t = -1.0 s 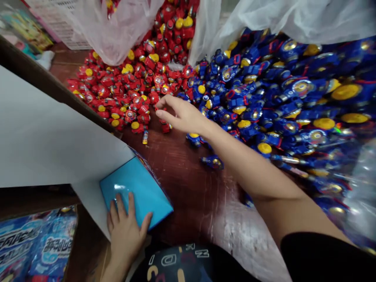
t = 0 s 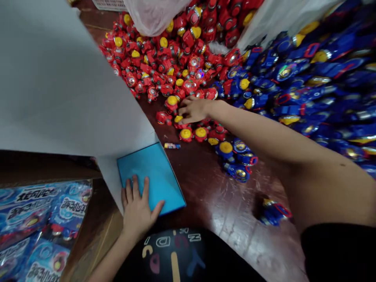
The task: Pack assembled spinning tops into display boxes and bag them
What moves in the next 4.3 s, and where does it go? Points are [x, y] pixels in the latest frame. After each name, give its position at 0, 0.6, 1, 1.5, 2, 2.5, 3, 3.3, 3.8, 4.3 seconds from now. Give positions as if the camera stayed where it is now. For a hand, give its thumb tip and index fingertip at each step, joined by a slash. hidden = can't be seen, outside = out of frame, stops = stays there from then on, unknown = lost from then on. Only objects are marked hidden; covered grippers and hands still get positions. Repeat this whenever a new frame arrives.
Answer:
white display box with blue insert: [138, 161] [157, 148] [153, 144] [153, 144] [153, 144] [153, 144] [153, 144] [178, 137] [182, 136] [175, 140]
red spinning top launcher: hidden [212, 156] [288, 202] [292, 222] [229, 218] [213, 242] [221, 196] [179, 156] [156, 141] [156, 142]
small tube with yellow cap: [172, 146] [185, 127] [194, 115] [215, 173] [194, 201] [187, 229] [190, 182] [167, 147] hidden hidden
left hand: [158, 197]/[146, 177] [173, 176]/[164, 160] [219, 140]/[218, 130] [228, 189]/[234, 180] [204, 226]/[203, 207] [187, 240]/[185, 247] [179, 212]/[163, 175] [190, 194]/[198, 179] [193, 193]/[201, 179] [121, 131]/[115, 133]
right hand: [183, 126]/[184, 118] [213, 163]/[207, 157] [315, 224]/[290, 181] [269, 230]/[289, 213] [216, 238]/[217, 217] [204, 254]/[192, 249] [202, 211]/[204, 189] [173, 163]/[168, 152] [157, 145]/[148, 135] [227, 130]/[228, 114]

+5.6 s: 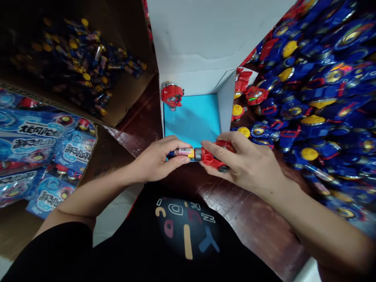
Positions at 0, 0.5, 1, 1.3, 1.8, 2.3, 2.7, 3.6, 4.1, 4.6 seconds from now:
red spinning top launcher: [216, 155] [203, 144] [210, 168] [213, 152] [208, 145] [187, 117] [172, 118] [175, 117] stops
red spinning top launcher: hidden hidden hidden hidden hidden hidden hidden [238, 109] [238, 162] [207, 160]
small tube with yellow cap: [182, 153] [173, 149] [174, 164] [178, 155] [175, 149] hidden hidden hidden hidden hidden
left hand: [188, 157]/[192, 151] [178, 149]/[180, 153] [185, 173]/[184, 169] [185, 167]/[188, 142] [181, 158]/[182, 140] [186, 152]/[159, 124] [179, 146]/[164, 122] [118, 104]/[123, 96] [181, 166]/[191, 151] [186, 172]/[196, 161]
right hand: [204, 158]/[201, 142] [209, 165]/[200, 145] [194, 174]/[198, 145] [196, 164]/[205, 135] [192, 157]/[203, 129] [181, 126]/[185, 98] [173, 130]/[172, 109] [226, 113]/[238, 98] [218, 178]/[234, 154] [193, 161]/[201, 149]

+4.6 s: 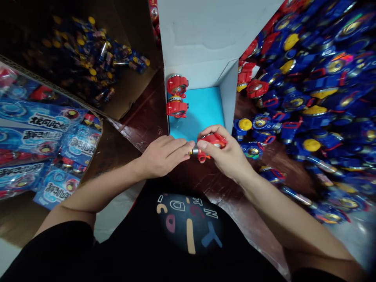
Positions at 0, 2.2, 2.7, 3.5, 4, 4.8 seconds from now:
red spinning top launcher: [210, 145] [185, 124] stops
red spinning top launcher: hidden [286, 116] [220, 164] [232, 145] [190, 161] [184, 149]
red spinning top launcher: hidden hidden hidden hidden [251, 89] [273, 77]
small tube with yellow cap: hidden hidden [190, 164] [192, 148] hidden hidden
right hand: [197, 144]/[204, 136] [256, 132]/[286, 96] [212, 180]/[216, 157] [229, 162]/[240, 129] [209, 163]/[181, 157] [259, 88]/[272, 62]

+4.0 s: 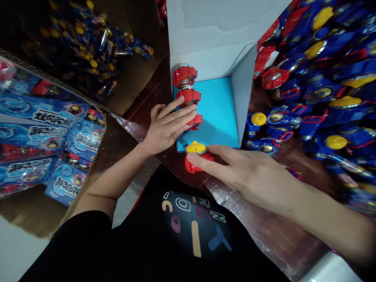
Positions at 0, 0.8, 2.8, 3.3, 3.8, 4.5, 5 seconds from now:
red spinning top launcher: [199, 160] [193, 147] stops
red spinning top launcher: [274, 78] [300, 62] [325, 148] [250, 147] [251, 150] stops
red spinning top launcher: hidden hidden hidden hidden hidden [341, 113] [256, 150]
small tube with yellow cap: hidden hidden hidden hidden hidden [160, 69] [206, 140]
left hand: [188, 128]/[196, 116] [142, 83]/[142, 95] [238, 162]/[264, 130] [208, 157]/[231, 142] [123, 68]/[120, 59] [158, 66]/[148, 65] [221, 155]/[219, 135]
right hand: [220, 164]/[188, 156] [280, 78]/[298, 45] [312, 168]/[363, 116] [271, 153]/[243, 140] [239, 82]/[242, 72] [304, 125]/[327, 88] [240, 160]/[251, 147]

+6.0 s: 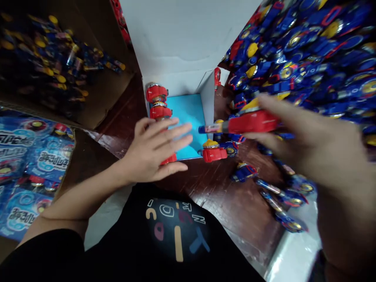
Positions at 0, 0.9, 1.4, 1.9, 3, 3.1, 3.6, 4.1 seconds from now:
red spinning top launcher: [253, 121] [207, 131] stops
blue spinning top launcher: hidden hidden hidden [268, 131] [211, 152] [211, 153] [183, 102] [185, 94]
small tube with yellow cap: hidden hidden hidden hidden [169, 152] [174, 158] hidden hidden
left hand: [188, 164]/[197, 136] [145, 135]/[150, 118] [91, 90]/[85, 83] [125, 106]/[127, 94] [178, 165]/[181, 148] [177, 165]/[184, 149] [141, 115]/[139, 107] [137, 116]/[138, 108]
right hand: [249, 132]/[254, 95] [223, 139]/[224, 117] unknown

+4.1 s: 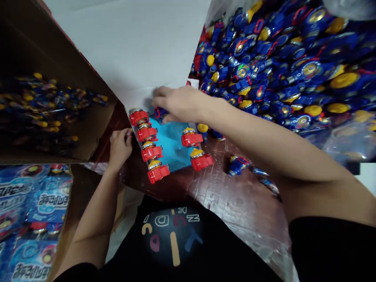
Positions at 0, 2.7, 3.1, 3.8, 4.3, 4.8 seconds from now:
blue spinning top launcher: [160, 114] [153, 118] stops
blue spinning top launcher: hidden hidden hidden [223, 136] [225, 147] [203, 173]
small tube with yellow cap: hidden hidden hidden hidden [93, 122] [157, 176]
left hand: [127, 138]/[127, 130] [155, 120]/[164, 114] [150, 118]/[158, 112] [93, 139]/[89, 126] [101, 128]/[95, 118] [164, 185]/[173, 166]
right hand: [168, 114]/[159, 102] [169, 132]/[165, 124] [167, 132]/[163, 125] [217, 140]/[221, 135] [210, 154]/[214, 137] [184, 181]/[193, 168]

